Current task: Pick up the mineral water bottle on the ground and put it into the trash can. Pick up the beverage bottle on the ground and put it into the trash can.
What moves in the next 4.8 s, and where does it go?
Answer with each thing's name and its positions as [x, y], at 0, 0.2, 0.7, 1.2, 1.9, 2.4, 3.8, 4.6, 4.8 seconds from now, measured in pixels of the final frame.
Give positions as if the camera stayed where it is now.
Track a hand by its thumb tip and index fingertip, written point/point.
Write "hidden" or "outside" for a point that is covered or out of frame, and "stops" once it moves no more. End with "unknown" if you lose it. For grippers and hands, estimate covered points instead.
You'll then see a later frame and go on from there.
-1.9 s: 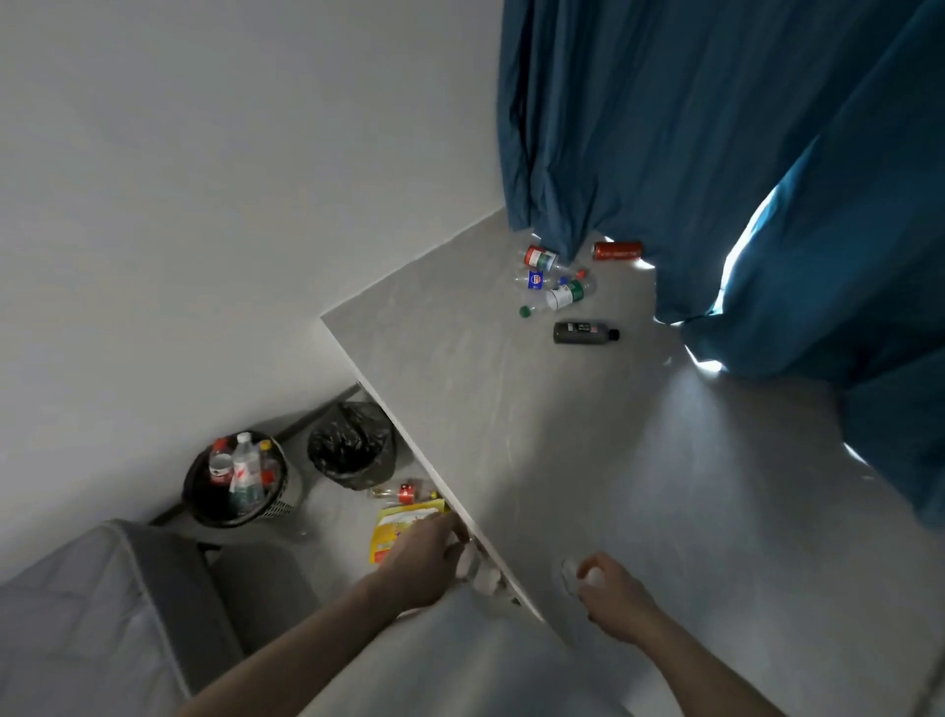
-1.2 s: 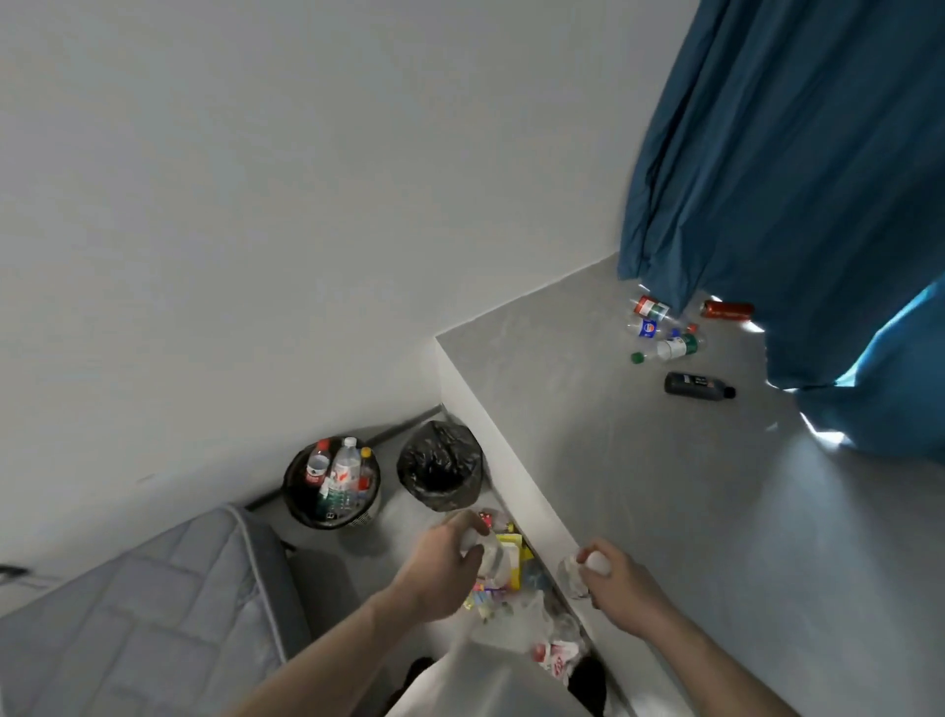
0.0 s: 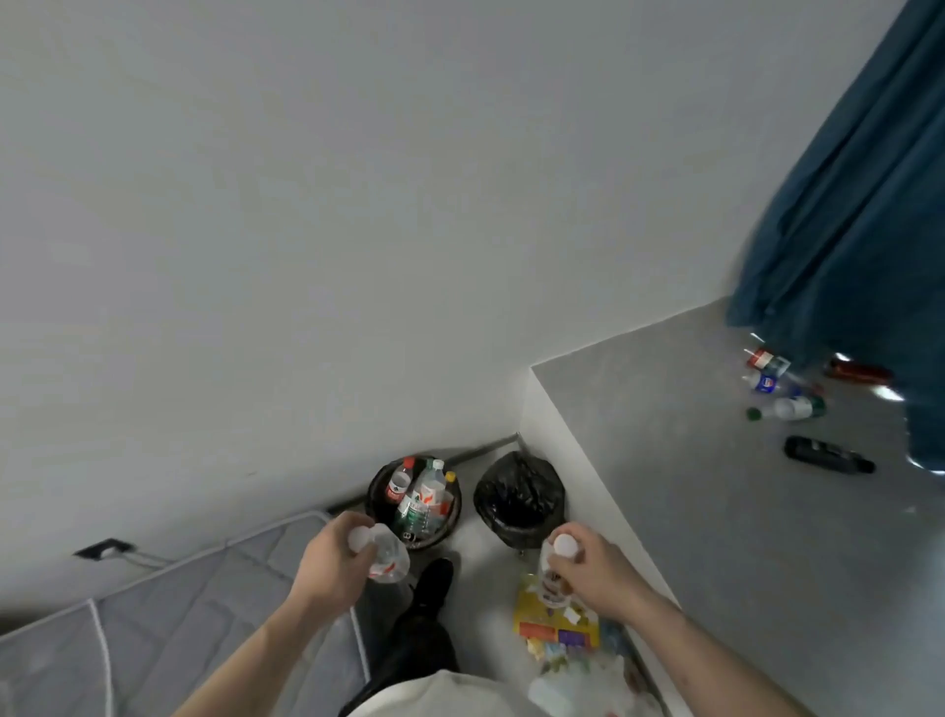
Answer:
white-capped clear water bottle with red and white label: [382, 554] [368, 506] [372, 468] [387, 488] [378, 495] stops
white-capped clear water bottle with red and white label: [557, 577] [500, 509] [440, 458] [413, 474] [376, 507] [383, 513] stops
left hand: [374, 548]/[373, 533] [356, 504]/[359, 489] [368, 457]/[370, 449] [392, 478]/[391, 475] [382, 479]/[381, 472] [384, 479]/[384, 470] [364, 474]/[367, 470] [511, 489]/[525, 473] [519, 504]/[531, 487]
right hand: [551, 556]/[551, 550] [500, 511]/[499, 505] [434, 454]/[437, 452] [415, 460]/[417, 461] [381, 478]/[389, 481] [384, 488]/[391, 490] [418, 498]/[427, 487] [563, 544]/[583, 522] [570, 571]/[593, 553]

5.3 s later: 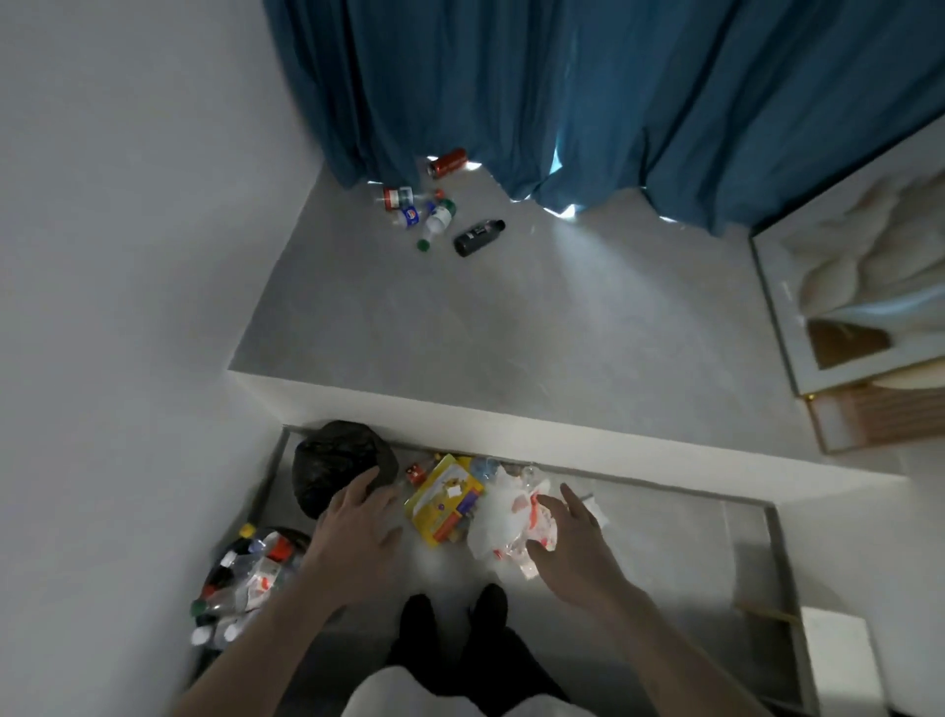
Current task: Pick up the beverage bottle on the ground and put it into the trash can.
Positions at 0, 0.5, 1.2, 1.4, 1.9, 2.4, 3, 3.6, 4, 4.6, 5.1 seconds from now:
green-capped clear water bottle with green and white label: [437, 223] [437, 223] [437, 223] [437, 223] [437, 223] [437, 223] [437, 223] [437, 223] [437, 223] [446, 250] [447, 260]
left hand: [398, 529]/[397, 484] [507, 452]/[502, 410] [580, 390]/[553, 335] [562, 342]/[538, 289] [543, 289]/[522, 241] [523, 263]/[492, 226] [503, 304]/[446, 276] [494, 291]/[441, 263] [465, 259]/[425, 256] [448, 271]/[437, 270] [455, 284]/[439, 280]
right hand: [531, 541]/[539, 494] [630, 491]/[643, 448] [731, 382]/[723, 333] [725, 349]/[722, 303] [694, 288]/[689, 250] [631, 254]/[618, 224] [532, 278]/[528, 250] [499, 251]/[505, 232] stops

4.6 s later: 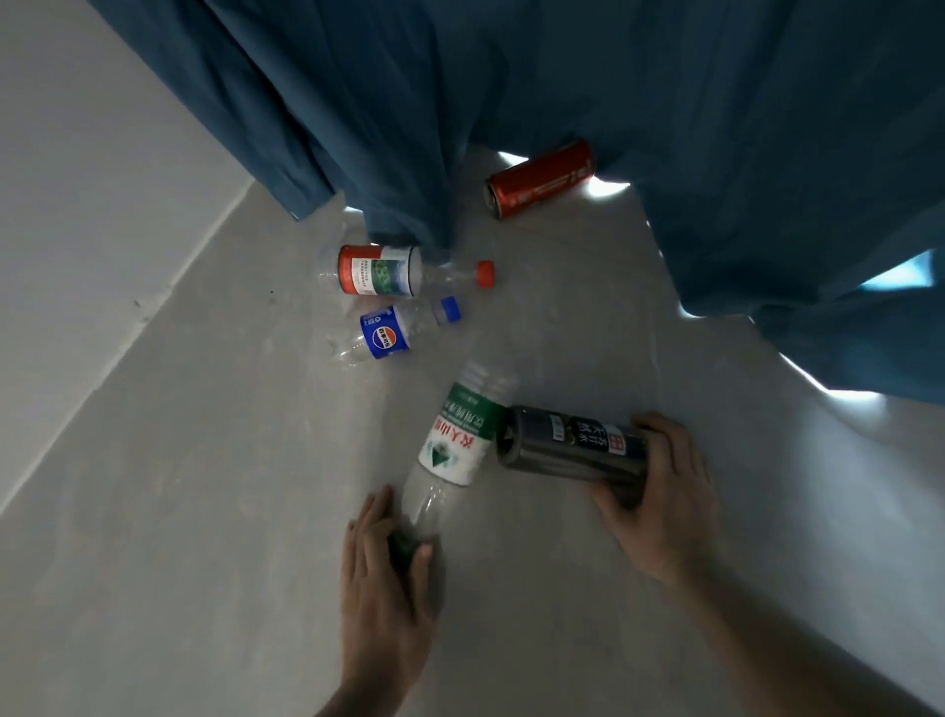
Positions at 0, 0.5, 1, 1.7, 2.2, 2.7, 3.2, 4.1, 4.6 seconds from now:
dark beverage bottle with black cap: [576, 446] [575, 430] [678, 648] hidden hidden hidden hidden outside outside
green-capped clear water bottle with green and white label: [453, 451] [447, 480] [452, 585] hidden hidden hidden hidden outside outside
left hand: [423, 546]/[404, 519] [436, 586]/[403, 549] [447, 709]/[409, 676] unknown
right hand: [596, 479]/[632, 432] [596, 476]/[631, 435] outside/[729, 678] unknown

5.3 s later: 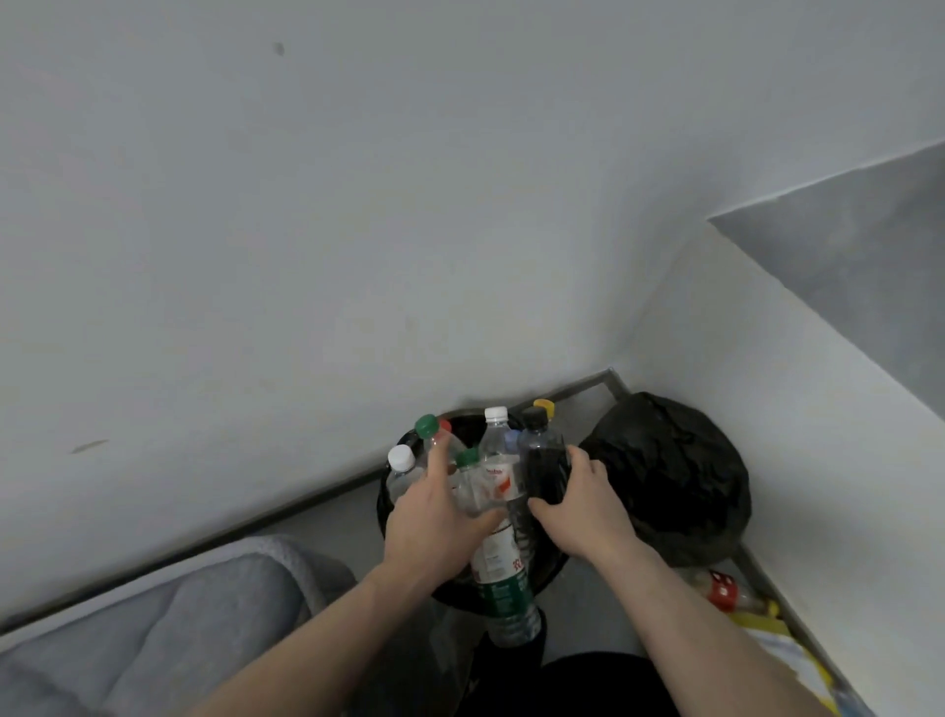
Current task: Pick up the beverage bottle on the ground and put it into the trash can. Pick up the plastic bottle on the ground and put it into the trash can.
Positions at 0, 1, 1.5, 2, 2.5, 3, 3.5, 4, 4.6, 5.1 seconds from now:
green-capped clear water bottle with green and white label: [495, 550] [435, 360] [466, 371] [473, 395] [468, 402] [468, 402] [465, 395] [464, 385] stops
left hand: [506, 505]/[455, 435] [439, 300]/[437, 280] [472, 321]/[466, 302] [464, 353]/[452, 341] [468, 358]/[458, 327] [461, 369]/[454, 331] [448, 384]/[445, 337] [482, 450]/[482, 382] outside/[790, 622] [796, 713]/[799, 624]
right hand: [530, 497]/[567, 444] [536, 496]/[566, 447] [535, 496]/[562, 449] [534, 498]/[567, 452] [530, 492]/[567, 448] [532, 489]/[572, 444] [532, 486]/[576, 447] [626, 517]/[678, 464] outside outside

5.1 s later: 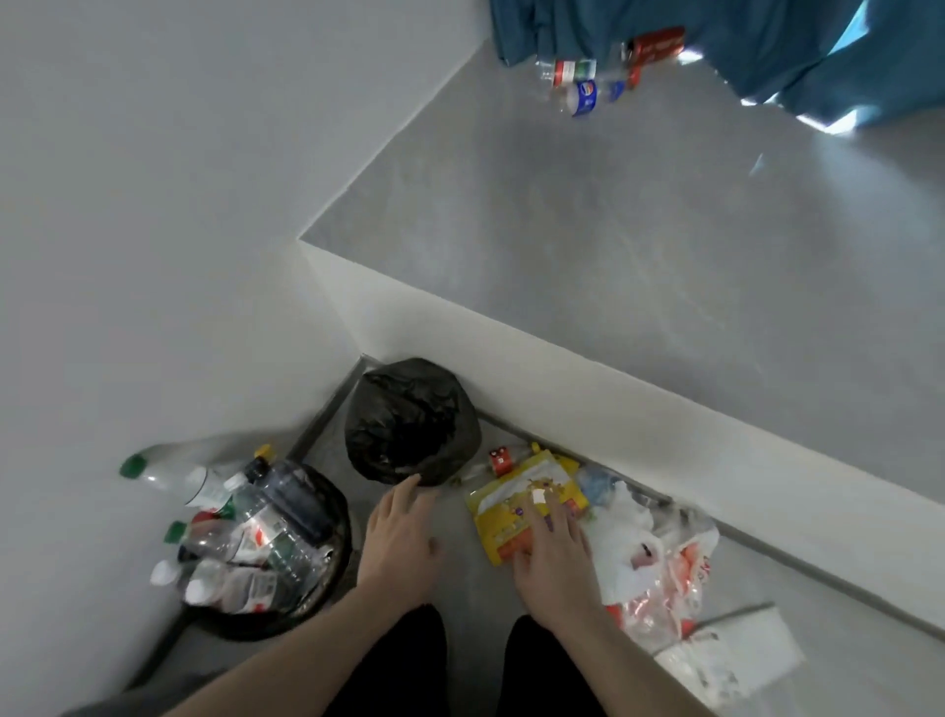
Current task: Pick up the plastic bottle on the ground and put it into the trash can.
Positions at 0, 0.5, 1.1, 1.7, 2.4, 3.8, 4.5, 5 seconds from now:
red-capped clear water bottle with picture label: [582, 71] [582, 71] [582, 71] [582, 71] [582, 71] [592, 72] [616, 133] [622, 165]
small Pepsi bottle with blue cap and label: [588, 96] [588, 96] [588, 96] [588, 96] [588, 96] [588, 96] [626, 155] [633, 194]
left hand: [432, 549]/[432, 494] [501, 511]/[490, 364] outside outside [615, 29]/outside [598, 82]/[590, 70] [625, 159]/[607, 153] [626, 204]/[607, 186]
right hand: [518, 554]/[527, 498] [919, 626]/[901, 478] outside outside [873, 28]/outside [685, 159]/[708, 151] [687, 155]/[709, 145] [652, 163]/[648, 176]

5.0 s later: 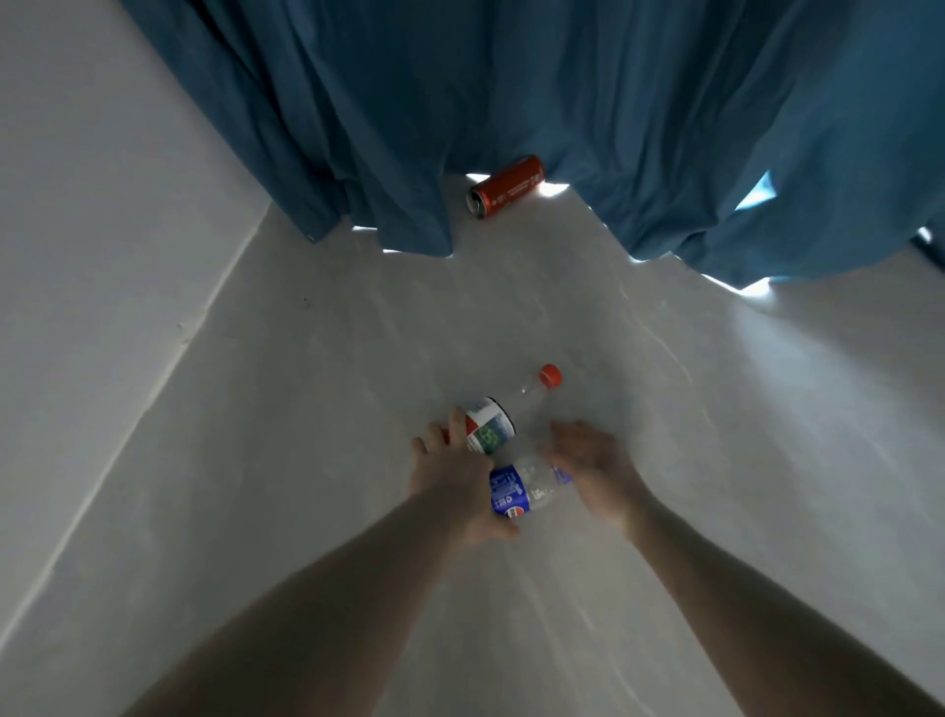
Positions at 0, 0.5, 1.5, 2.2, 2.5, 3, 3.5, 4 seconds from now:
red-capped clear water bottle with picture label: [496, 418] [510, 707] hidden hidden hidden hidden hidden outside
small Pepsi bottle with blue cap and label: [520, 486] outside hidden hidden hidden hidden hidden outside
left hand: [513, 530]/[481, 463] outside unknown
right hand: [537, 454]/[535, 452] outside unknown

